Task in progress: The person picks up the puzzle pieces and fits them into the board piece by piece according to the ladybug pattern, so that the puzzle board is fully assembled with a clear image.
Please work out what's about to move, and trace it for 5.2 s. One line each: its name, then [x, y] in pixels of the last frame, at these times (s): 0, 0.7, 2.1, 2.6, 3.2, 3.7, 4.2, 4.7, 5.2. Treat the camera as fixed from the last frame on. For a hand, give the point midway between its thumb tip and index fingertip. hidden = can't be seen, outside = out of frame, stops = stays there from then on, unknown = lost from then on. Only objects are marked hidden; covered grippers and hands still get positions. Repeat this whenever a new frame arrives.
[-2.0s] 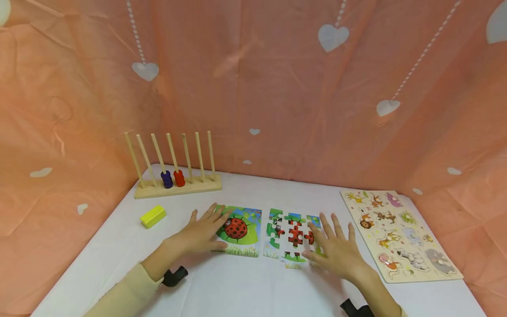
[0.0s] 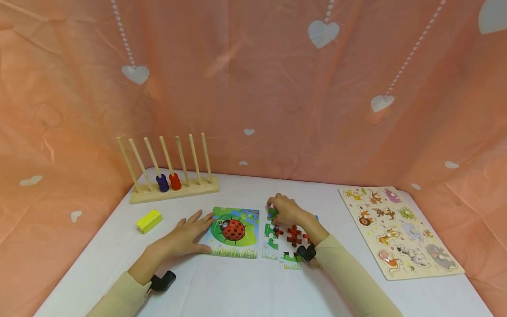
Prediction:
green leaf corner puzzle piece: [273, 213] [271, 211] [221, 213] stops
right hand: [267, 216] [266, 214] [220, 210] [218, 216] [217, 219] [218, 217] [216, 237] [214, 231] [263, 214]

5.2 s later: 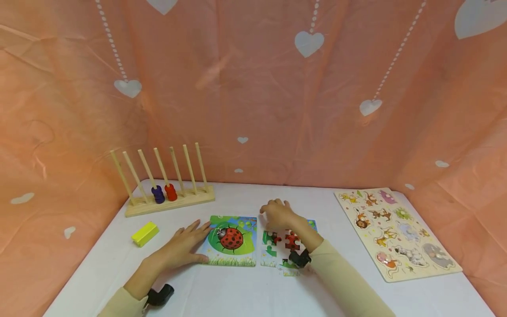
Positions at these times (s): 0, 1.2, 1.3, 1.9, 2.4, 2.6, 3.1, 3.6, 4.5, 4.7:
blue and green edge puzzle piece: hidden [289, 222] [289, 222] [259, 219] [237, 222] [235, 223] stops
right hand: [260, 220] [288, 224] [289, 222] [258, 215] [237, 223] [236, 225] [228, 224] [228, 219] [220, 245] unknown

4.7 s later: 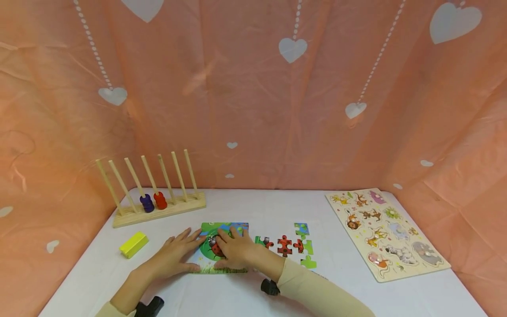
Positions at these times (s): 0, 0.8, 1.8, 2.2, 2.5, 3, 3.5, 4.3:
blue sky corner puzzle piece: [301, 229] [301, 229] [300, 228] [300, 227] [300, 226] [301, 225] [286, 222] [239, 229]

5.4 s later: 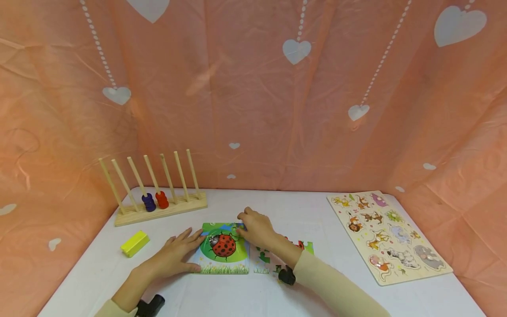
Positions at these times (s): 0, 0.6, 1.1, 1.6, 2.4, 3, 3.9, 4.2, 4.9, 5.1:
ladybug head puzzle piece: hidden hidden hidden hidden hidden [262, 242] [243, 235] [216, 239] [208, 243] [207, 243]
right hand: [233, 228] [228, 244] [230, 246] [235, 245] [242, 239] [258, 242] [239, 235] [214, 242] [205, 249] [204, 248]

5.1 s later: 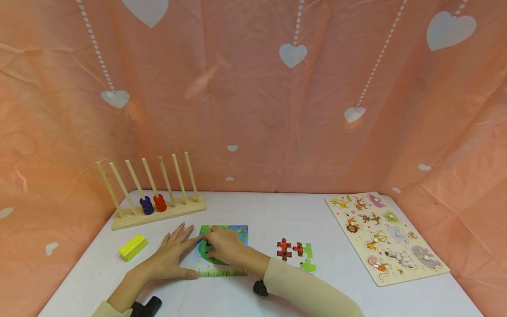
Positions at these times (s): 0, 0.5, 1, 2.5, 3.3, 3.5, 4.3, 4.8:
right hand: [202, 250] [204, 263] [194, 283] [201, 265] [276, 247] [276, 247] [280, 250] [280, 253]

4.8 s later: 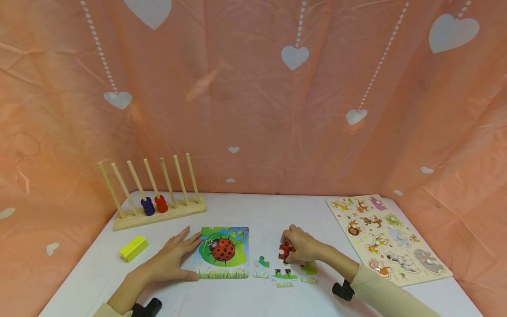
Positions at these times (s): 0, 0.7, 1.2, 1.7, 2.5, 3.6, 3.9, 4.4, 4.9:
red spotted ladybug body puzzle piece: [285, 251] [284, 251] [284, 251] [248, 234] [222, 248] stops
right hand: [281, 255] [279, 253] [278, 251] [241, 234] [217, 250] [213, 254] [214, 274] stops

